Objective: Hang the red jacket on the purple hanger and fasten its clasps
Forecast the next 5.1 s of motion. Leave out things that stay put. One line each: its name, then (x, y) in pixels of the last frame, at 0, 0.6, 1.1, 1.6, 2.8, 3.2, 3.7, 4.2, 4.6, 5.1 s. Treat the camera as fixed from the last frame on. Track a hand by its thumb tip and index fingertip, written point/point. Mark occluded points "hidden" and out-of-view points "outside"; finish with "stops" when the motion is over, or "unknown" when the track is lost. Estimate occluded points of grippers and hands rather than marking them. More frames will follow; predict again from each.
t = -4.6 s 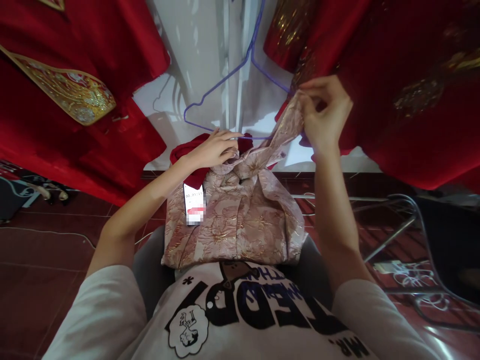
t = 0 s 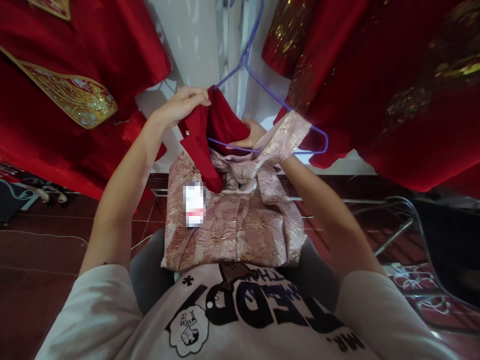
red jacket with gold clasps: (214, 125) (243, 120) (245, 123) stops
pink brocade dress: (236, 215) (234, 215) (233, 226) stops
purple hanger: (244, 95) (248, 93) (247, 93) (246, 76) stops
left hand: (213, 92)/(200, 109) (207, 98)/(205, 109) (224, 100)/(206, 111) (222, 110)/(208, 118) (232, 135)/(232, 133) (235, 141)/(235, 141) (238, 140)/(236, 140) (235, 140)/(234, 141) (238, 138)/(234, 143) (237, 134)/(237, 138)
right hand: (228, 146)/(234, 131) (332, 122)/(325, 118) (294, 125)/(295, 130) (234, 138)/(237, 138) (236, 132)/(237, 124) (241, 131)/(238, 125) (242, 136)/(239, 122) (241, 139)/(237, 124) (240, 139)/(237, 127) (241, 136)/(238, 121)

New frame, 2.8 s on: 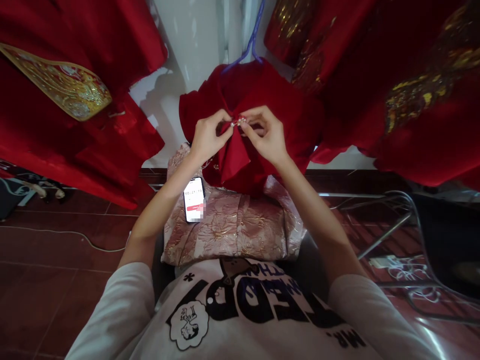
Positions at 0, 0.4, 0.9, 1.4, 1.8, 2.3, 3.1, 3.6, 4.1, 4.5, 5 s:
left hand: (232, 127)/(232, 125) (235, 133)/(235, 133) (238, 132)/(236, 132) (236, 133)/(234, 133) (238, 131)/(234, 136) (237, 126)/(237, 130) (226, 144)/(227, 141) (214, 149)/(207, 140) (210, 149)/(209, 142) (214, 151)/(215, 143) (214, 146)/(216, 142)
right hand: (236, 123)/(237, 115) (242, 122)/(238, 116) (243, 128)/(240, 113) (242, 130)/(238, 115) (240, 131)/(237, 118) (242, 128)/(238, 112) (244, 162)/(252, 148) (266, 163)/(264, 141) (218, 147)/(214, 140) (225, 146)/(219, 142) (222, 145)/(218, 140)

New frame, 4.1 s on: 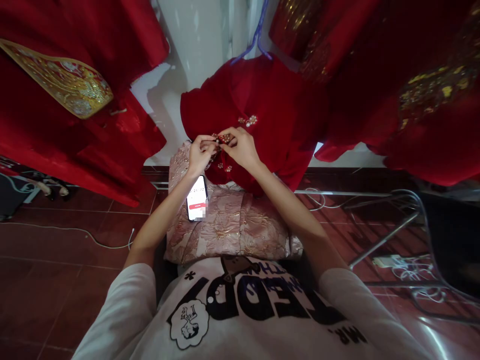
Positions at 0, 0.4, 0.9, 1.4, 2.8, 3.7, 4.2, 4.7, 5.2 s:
left hand: (213, 145)/(212, 139) (216, 148)/(218, 140) (216, 143)/(218, 139) (213, 161)/(215, 157) (221, 181)/(229, 175) (224, 172)/(219, 163) (221, 171)/(219, 161) (221, 173)/(222, 157) (225, 173)/(223, 169)
right hand: (221, 144)/(217, 137) (228, 143)/(222, 139) (225, 142)/(221, 136) (230, 156)/(227, 156) (241, 168)/(253, 161) (227, 168)/(232, 166) (227, 169)/(229, 168) (230, 166)/(229, 164) (245, 143)/(249, 143)

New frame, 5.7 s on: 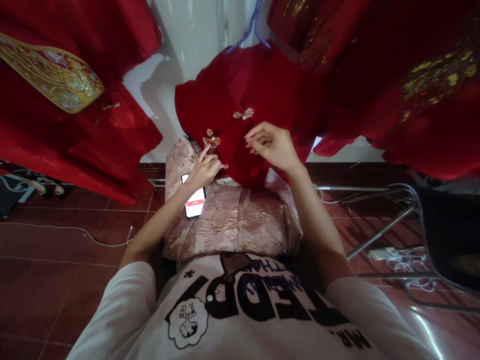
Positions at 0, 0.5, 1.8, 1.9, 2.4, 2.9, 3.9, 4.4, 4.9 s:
red jacket with gold clasps: (247, 112) (248, 111) (249, 113) (249, 113) (253, 112) (248, 119) (249, 91) (249, 91) (207, 135)
pink brocade dress: (233, 216) (233, 216) (233, 216) (233, 216) (233, 216) (233, 216) (233, 216) (233, 216) (234, 201)
left hand: (221, 165)/(218, 171) (222, 164)/(218, 166) (227, 126)/(228, 135) (236, 123)/(234, 120) (245, 114)/(243, 115) (241, 113)/(239, 112) (198, 120)/(185, 109) (203, 88)/(189, 90) (174, 105)/(168, 127)
right hand: (244, 140)/(247, 139) (244, 141)/(248, 140) (243, 142)/(248, 141) (244, 142)/(248, 141) (248, 140)/(251, 139) (261, 83)/(251, 71) (274, 116)/(296, 95) (285, 103)/(317, 81) (306, 99)/(309, 105)

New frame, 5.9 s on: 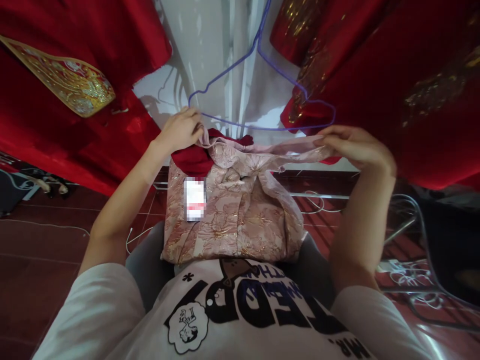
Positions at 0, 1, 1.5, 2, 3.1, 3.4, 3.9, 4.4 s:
red jacket with gold clasps: (195, 158) (195, 158) (195, 158) (195, 158) (189, 155) (186, 147) (215, 119) (219, 117)
left hand: (200, 131)/(205, 130) (225, 148)/(232, 149) (219, 136)/(227, 135) (171, 114)/(167, 107) (187, 141)/(187, 137) (182, 114)/(171, 120) (223, 62)/(216, 72) (210, 91)/(205, 98)
right hand: (317, 145)/(312, 141) (319, 89)/(314, 87) (305, 107)/(303, 99) (306, 95)/(304, 100) (303, 97)/(302, 104) (301, 97)/(302, 103) (300, 98)/(294, 117) (248, 135)/(263, 127)

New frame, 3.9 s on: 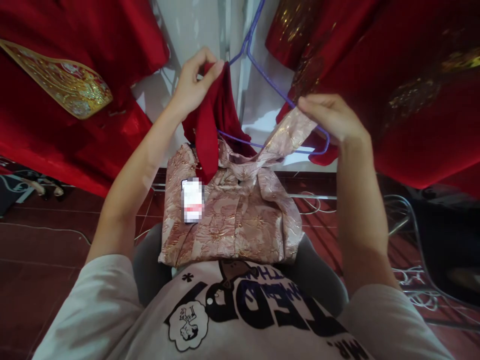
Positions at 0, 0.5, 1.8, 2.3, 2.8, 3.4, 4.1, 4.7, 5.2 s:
red jacket with gold clasps: (211, 122) (215, 119) (246, 119) (242, 112) (242, 111) (246, 119) stops
pink brocade dress: (233, 208) (232, 221) stops
purple hanger: (246, 88) (246, 85) (247, 85) (249, 62) stops
left hand: (220, 66)/(212, 75) (208, 94)/(202, 101) (207, 96)/(197, 104) (206, 101)/(199, 104) (241, 114)/(241, 120) (235, 135)/(233, 139) (238, 138)/(235, 140) (238, 141)/(238, 144) (236, 150)/(249, 141)
right hand: (295, 102)/(290, 120) (245, 137)/(260, 129) (285, 113)/(296, 115) (233, 125)/(240, 118) (234, 122)/(238, 116) (242, 135)/(239, 123) (241, 134)/(239, 121) (241, 137)/(240, 123) (241, 158)/(249, 127)

